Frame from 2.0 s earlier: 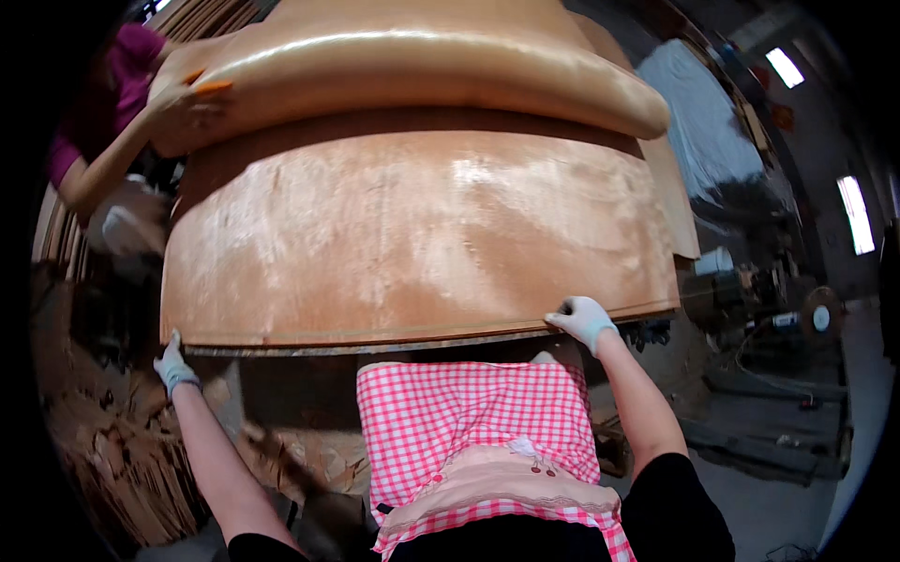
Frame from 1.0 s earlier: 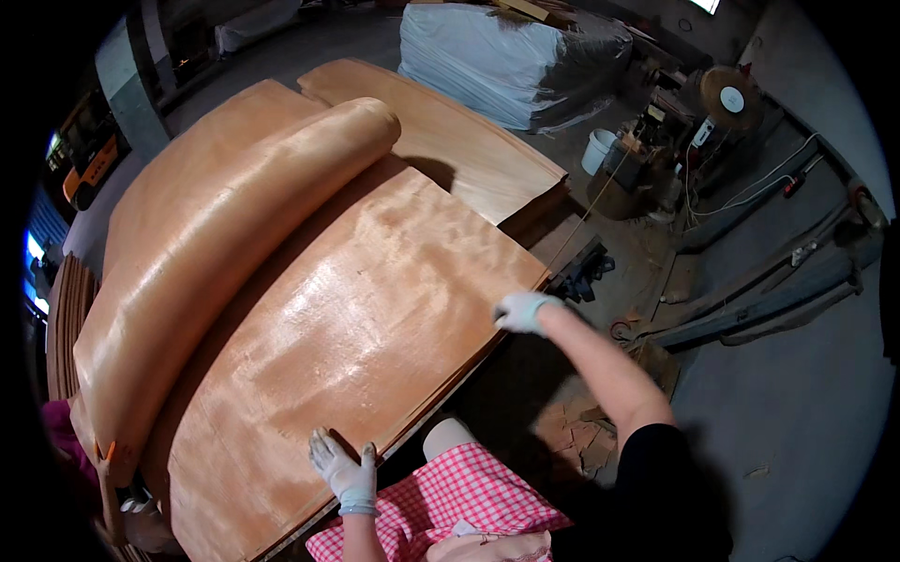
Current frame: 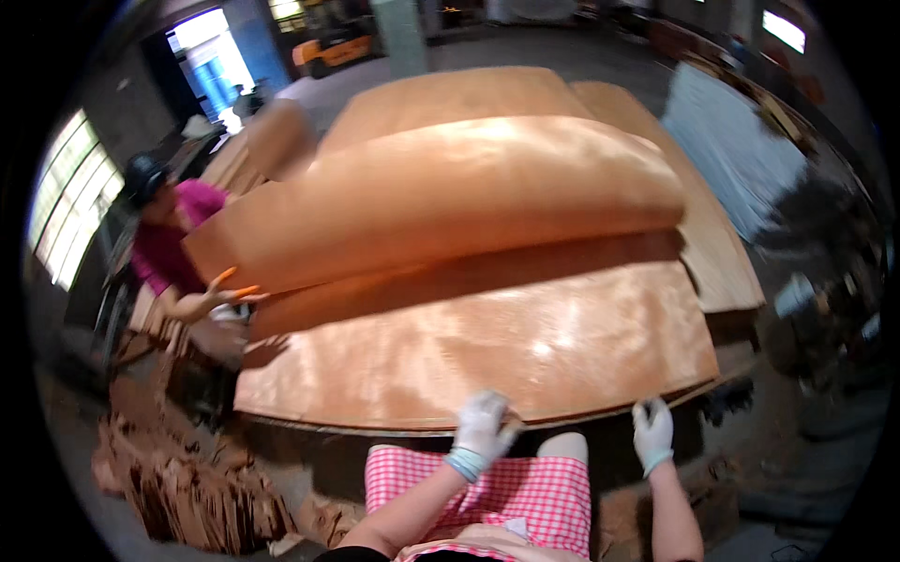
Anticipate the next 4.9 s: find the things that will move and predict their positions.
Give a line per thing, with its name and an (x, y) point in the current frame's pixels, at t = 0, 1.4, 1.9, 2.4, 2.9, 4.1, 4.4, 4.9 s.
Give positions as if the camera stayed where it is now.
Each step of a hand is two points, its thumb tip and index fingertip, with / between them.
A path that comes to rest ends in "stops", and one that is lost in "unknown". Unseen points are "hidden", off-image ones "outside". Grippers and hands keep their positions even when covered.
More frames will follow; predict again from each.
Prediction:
thin brown paper tape: (689, 392) (396, 420) (369, 424) (400, 425) (520, 417) (713, 382) (631, 427) (595, 456)
left hand: (518, 427)/(504, 404) (292, 415)/(290, 416) (257, 405)/(255, 408) (255, 403)/(232, 408) (509, 414)/(482, 374) (513, 417)/(488, 384) (502, 469)/(489, 448) (454, 485)/(451, 475)
right hand: (637, 408)/(640, 406) (569, 404)/(574, 403) (554, 411)/(567, 410) (543, 416)/(563, 414) (536, 414)/(546, 411) (658, 399)/(663, 394) (504, 465)/(505, 457) (430, 495)/(435, 486)

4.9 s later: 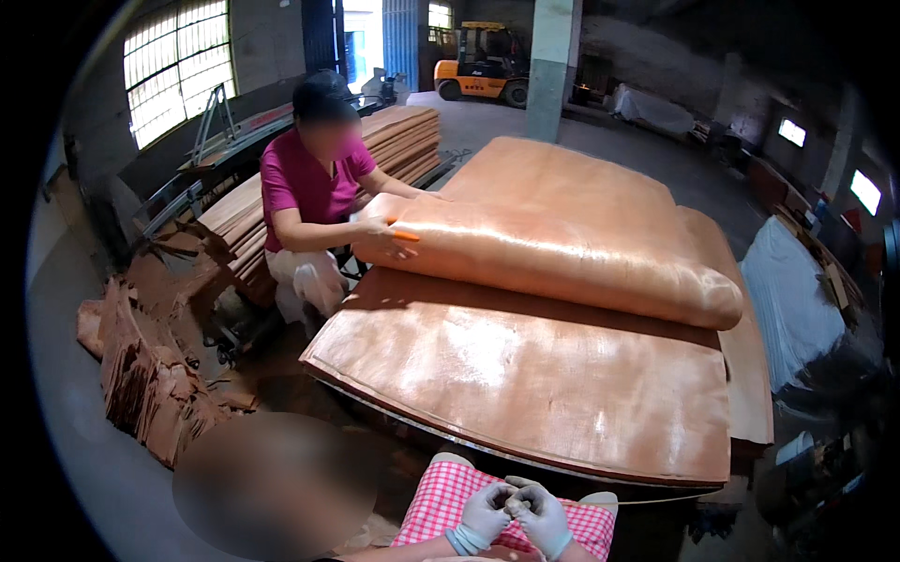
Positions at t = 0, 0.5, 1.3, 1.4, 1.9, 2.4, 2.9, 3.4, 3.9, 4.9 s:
thin brown paper tape: (654, 500) (657, 507) (541, 488) (540, 486) (498, 457) (427, 426) (450, 429) (504, 446) (600, 470) (716, 486)
left hand: (520, 505)/(519, 495) (517, 499)/(519, 494) (514, 482)/(513, 478) (503, 476)/(501, 473) (402, 421)/(400, 421) (322, 362)/(318, 365) (316, 366)/(306, 364) (375, 365)/(352, 346) (563, 459)/(559, 419) (583, 468)/(580, 448)
right hand: (508, 505)/(509, 500) (519, 497)/(522, 476) (559, 494)/(561, 490) (568, 493)/(571, 490) (616, 488)/(615, 488) (590, 470)/(598, 472) (599, 464)/(605, 468) (592, 472)/(605, 476) (626, 475)/(626, 475) (676, 487)/(680, 485)

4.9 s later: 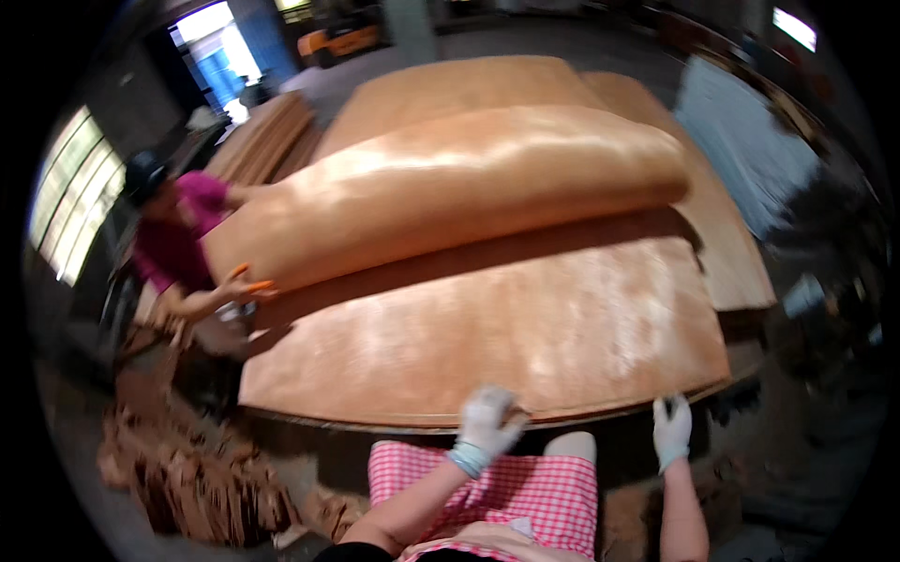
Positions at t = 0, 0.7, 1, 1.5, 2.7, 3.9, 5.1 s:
thin brown paper tape: (710, 391) (577, 470) (552, 477) (405, 423) (398, 416) (611, 403) (591, 466)
left hand: (524, 420)/(511, 399) (454, 480)/(454, 472) (454, 468)/(458, 467) (305, 403)/(302, 406) (261, 390)/(234, 395) (488, 412)/(468, 367) (476, 486)/(472, 470)
right hand: (658, 402)/(664, 397) (435, 484)/(436, 473) (437, 477)/(447, 450) (571, 412)/(577, 411) (543, 415)/(566, 414) (713, 375)/(715, 371) (466, 488)/(460, 484)

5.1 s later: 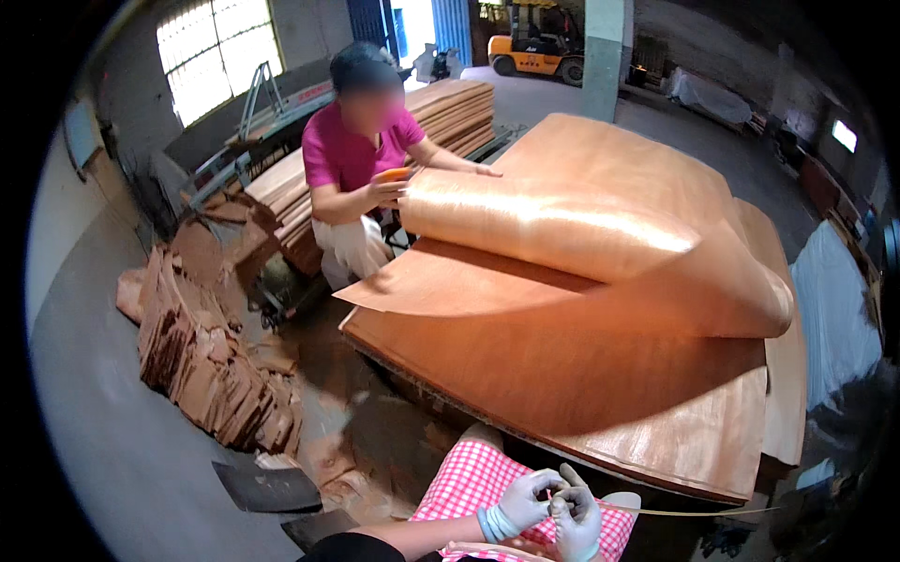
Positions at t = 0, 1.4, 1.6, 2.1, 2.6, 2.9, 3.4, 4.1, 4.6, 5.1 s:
thin brown paper tape: (668, 513) (498, 421) (499, 425) (615, 464) (667, 486) (769, 516) (698, 510) (544, 444) (464, 407) (477, 408)
left hand: (566, 502)/(566, 488) (359, 334)/(349, 336) (347, 331)/(337, 343) (603, 457)/(604, 418) (585, 453)/(592, 413) (590, 457)/(593, 417) (603, 507)/(607, 489) (477, 414)/(473, 410) (362, 333)/(355, 335) (360, 336)/(350, 335)
right hand: (559, 501)/(556, 496) (637, 474)/(649, 479) (626, 473)/(636, 479) (626, 471)/(629, 473) (735, 502)/(737, 501) (739, 510)/(739, 513) (600, 506)/(601, 502) (617, 475)/(618, 475) (625, 467)/(632, 472) (625, 466)/(631, 470)

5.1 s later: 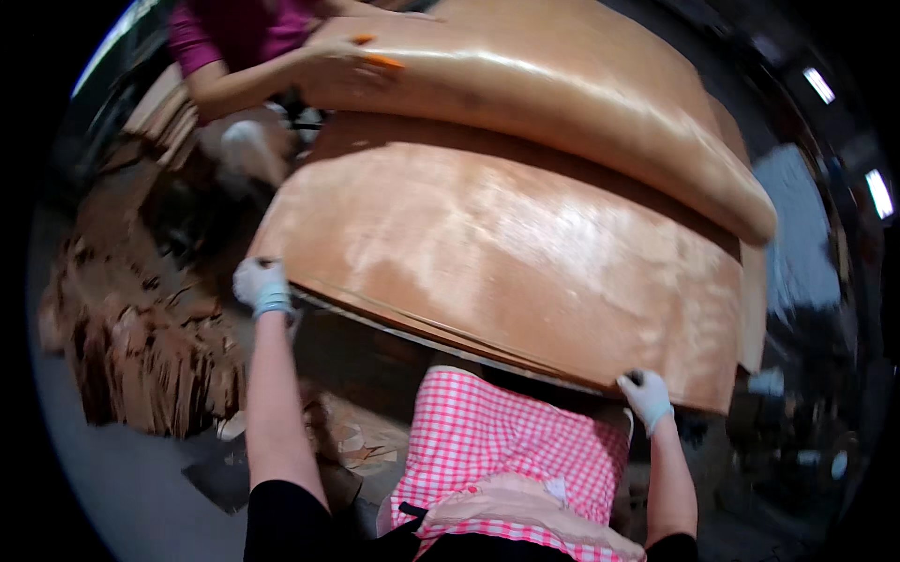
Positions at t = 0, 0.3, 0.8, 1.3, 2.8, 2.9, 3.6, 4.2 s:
thin brown paper tape: (443, 329) (464, 335) (594, 375) (652, 390) (523, 362) (514, 352) (437, 331) (478, 339)
left hand: (277, 258)/(265, 260) (267, 256)/(231, 254) (582, 366)/(578, 317) (560, 361)/(562, 307) (434, 326)/(429, 322) (411, 309)/(405, 307) (278, 257)/(271, 263) (265, 251)/(224, 249)
right hand: (619, 380)/(623, 382) (610, 380)/(620, 385) (601, 375)/(607, 375) (714, 408)/(713, 403) (606, 389)/(607, 384) (614, 386)/(615, 384) (641, 389)/(645, 395) (623, 387)/(633, 389)

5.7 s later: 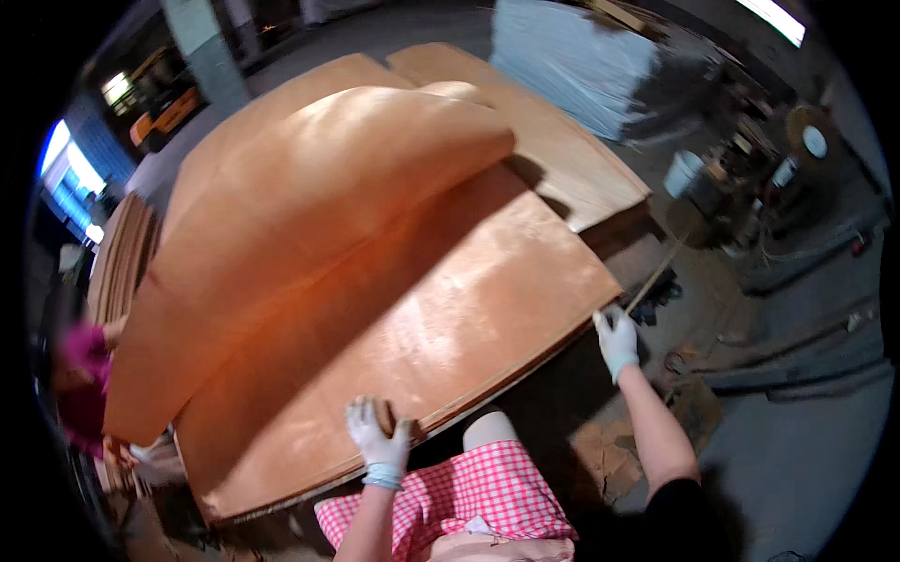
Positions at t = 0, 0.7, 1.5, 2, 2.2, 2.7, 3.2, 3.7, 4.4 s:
thin brown paper tape: (650, 281) (472, 457) (300, 481) (326, 469) (331, 465) (434, 413) (515, 367) (667, 268) (447, 459)
left hand: (402, 423)/(371, 401) (395, 493)/(392, 492) (226, 507)/(226, 512) (231, 505)/(230, 508) (225, 502)/(207, 507) (422, 416)/(382, 384) (410, 426)/(366, 392) (414, 421)/(379, 398) (378, 489)/(375, 486)
right hand: (594, 315)/(598, 315) (381, 506)/(379, 468) (454, 399)/(468, 393) (466, 397)/(484, 385) (462, 403)/(483, 390) (442, 411)/(455, 398) (616, 293)/(615, 286) (613, 304)/(616, 299) (360, 506)/(354, 473)

